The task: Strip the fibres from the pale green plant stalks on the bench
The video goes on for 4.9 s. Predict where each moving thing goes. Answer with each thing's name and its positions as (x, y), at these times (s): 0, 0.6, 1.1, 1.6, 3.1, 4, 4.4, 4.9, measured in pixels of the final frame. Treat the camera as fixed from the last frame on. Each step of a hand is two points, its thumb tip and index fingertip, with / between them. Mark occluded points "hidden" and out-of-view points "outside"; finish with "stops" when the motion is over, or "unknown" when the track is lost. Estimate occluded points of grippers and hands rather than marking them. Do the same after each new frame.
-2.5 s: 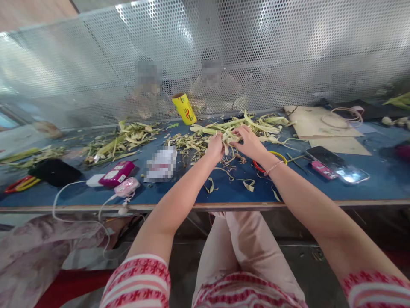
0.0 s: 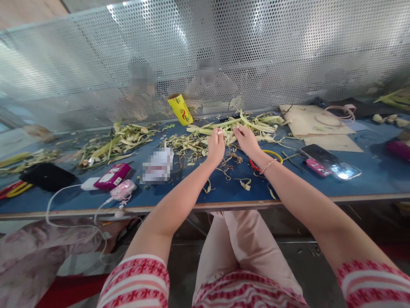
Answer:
pale green stalk piece: (228, 133) (228, 133) (236, 132) (238, 131) (240, 133) stops
left hand: (223, 127)/(222, 137) (226, 129)/(226, 138) (225, 127)/(225, 137) (222, 123)/(224, 135) (238, 136)/(231, 142) (237, 134)/(233, 132) (237, 136)/(234, 136) (235, 139)/(235, 140)
right hand: (233, 127)/(235, 137) (231, 127)/(234, 137) (243, 117)/(240, 129) (244, 117)/(244, 128) (246, 122)/(247, 127) (242, 122)/(243, 128) stops

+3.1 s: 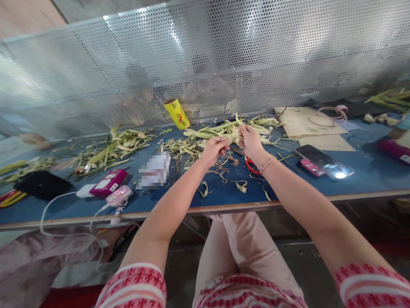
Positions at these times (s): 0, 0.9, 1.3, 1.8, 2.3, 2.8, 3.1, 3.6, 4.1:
pale green stalk piece: (234, 136) (233, 136) (232, 139) (233, 138) (231, 138) (231, 136) (232, 136) (227, 138) (225, 139)
left hand: (232, 139)/(226, 145) (231, 137)/(228, 135) (232, 139)/(229, 139) (230, 142)/(230, 143) (228, 141)/(227, 142) (227, 142)/(231, 141) (228, 144)/(232, 141) (226, 132)/(228, 142) (221, 133)/(218, 141)
right hand: (241, 125)/(242, 130) (237, 125)/(238, 131) (233, 126)/(234, 132) (237, 126)/(236, 131) (236, 127)/(235, 131) (235, 126)/(235, 131) (237, 126)/(237, 130) (228, 128)/(231, 134) (226, 128)/(231, 135)

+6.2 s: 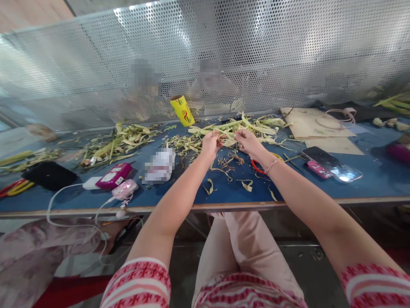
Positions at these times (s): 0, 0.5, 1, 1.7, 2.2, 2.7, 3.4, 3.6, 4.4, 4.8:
left hand: (220, 134)/(219, 131) (229, 136)/(227, 131) (232, 132)/(229, 135) (230, 134)/(227, 138) (232, 134)/(228, 138) (233, 134)/(230, 137) (238, 141)/(236, 142) (235, 136)/(232, 140) (238, 148)/(235, 152) (235, 142)/(231, 150)
right hand: (235, 136)/(236, 135) (236, 136)/(237, 133) (234, 138)/(235, 133) (230, 144)/(227, 129) (230, 145)/(225, 143) (229, 143)/(228, 145) (235, 131)/(239, 137) unknown

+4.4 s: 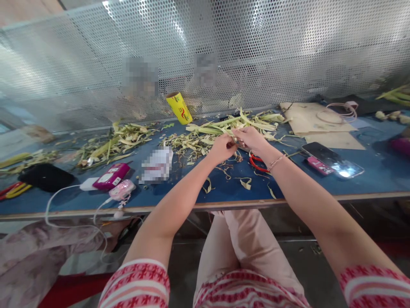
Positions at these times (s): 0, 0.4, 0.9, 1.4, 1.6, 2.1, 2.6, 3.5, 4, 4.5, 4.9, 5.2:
left hand: (236, 145)/(234, 149) (233, 139)/(229, 147) (231, 136)/(229, 143) (233, 138)/(233, 143) (232, 137)/(231, 141) (229, 136)/(230, 140) (230, 136)/(231, 140) (228, 135)/(229, 138) (226, 134)/(229, 137) (226, 132)/(226, 135) (224, 125)/(223, 137) (231, 127)/(227, 140)
right hand: (230, 128)/(239, 138) (235, 129)/(236, 138) (235, 135)/(238, 144) (236, 130)/(232, 132) (236, 129)/(230, 127) (239, 133)/(228, 129) (237, 136)/(223, 134) (236, 137)/(221, 132) (236, 137)/(222, 132) (234, 139)/(219, 137) (234, 128)/(233, 133) (233, 126)/(234, 134)

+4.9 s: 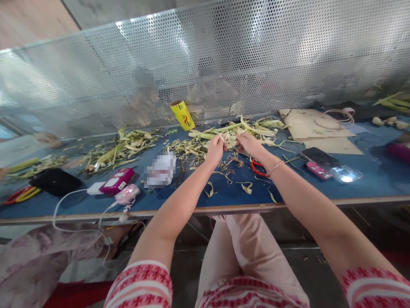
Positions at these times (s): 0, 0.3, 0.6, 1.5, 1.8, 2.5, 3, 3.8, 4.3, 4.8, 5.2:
pale green stalk piece: (231, 139) (231, 140) (232, 140) (238, 131) (236, 132) (236, 133) (238, 132) (244, 132) (239, 129) (234, 132) (240, 130)
left hand: (225, 132)/(224, 142) (232, 134)/(228, 146) (232, 135)/(231, 142) (222, 130)/(222, 137) (222, 130)/(226, 138) (234, 139)/(232, 139) (236, 141)/(232, 141) (237, 143)/(236, 143) (234, 134)/(232, 143) (228, 133)/(225, 142) (234, 134)/(231, 143)
right hand: (235, 135)/(234, 139) (234, 132)/(235, 140) (233, 133)/(238, 139) (237, 129)/(239, 136) (236, 132)/(239, 138) (235, 134)/(236, 138) (237, 133)/(239, 137) (243, 125)/(246, 131) (238, 131)/(238, 134) (231, 134)/(237, 139) (238, 128)/(244, 136)

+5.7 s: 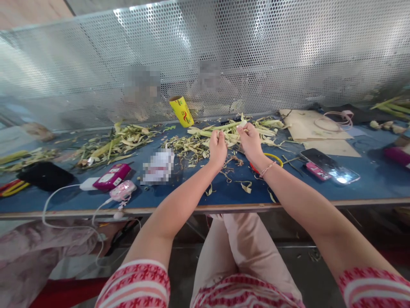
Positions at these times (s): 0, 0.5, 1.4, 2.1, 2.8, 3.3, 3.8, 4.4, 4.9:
pale green stalk piece: (240, 127) (241, 128) (241, 133) (236, 129) (236, 131) (237, 134) (236, 141) (236, 138) (229, 139)
right hand: (236, 125)/(242, 133) (238, 124)/(245, 132) (241, 127)/(246, 133) (235, 132)/(236, 132) (233, 137)/(236, 132) (232, 135)/(236, 120) (234, 134)/(233, 137) (234, 134)/(236, 138) (228, 143)/(229, 148)

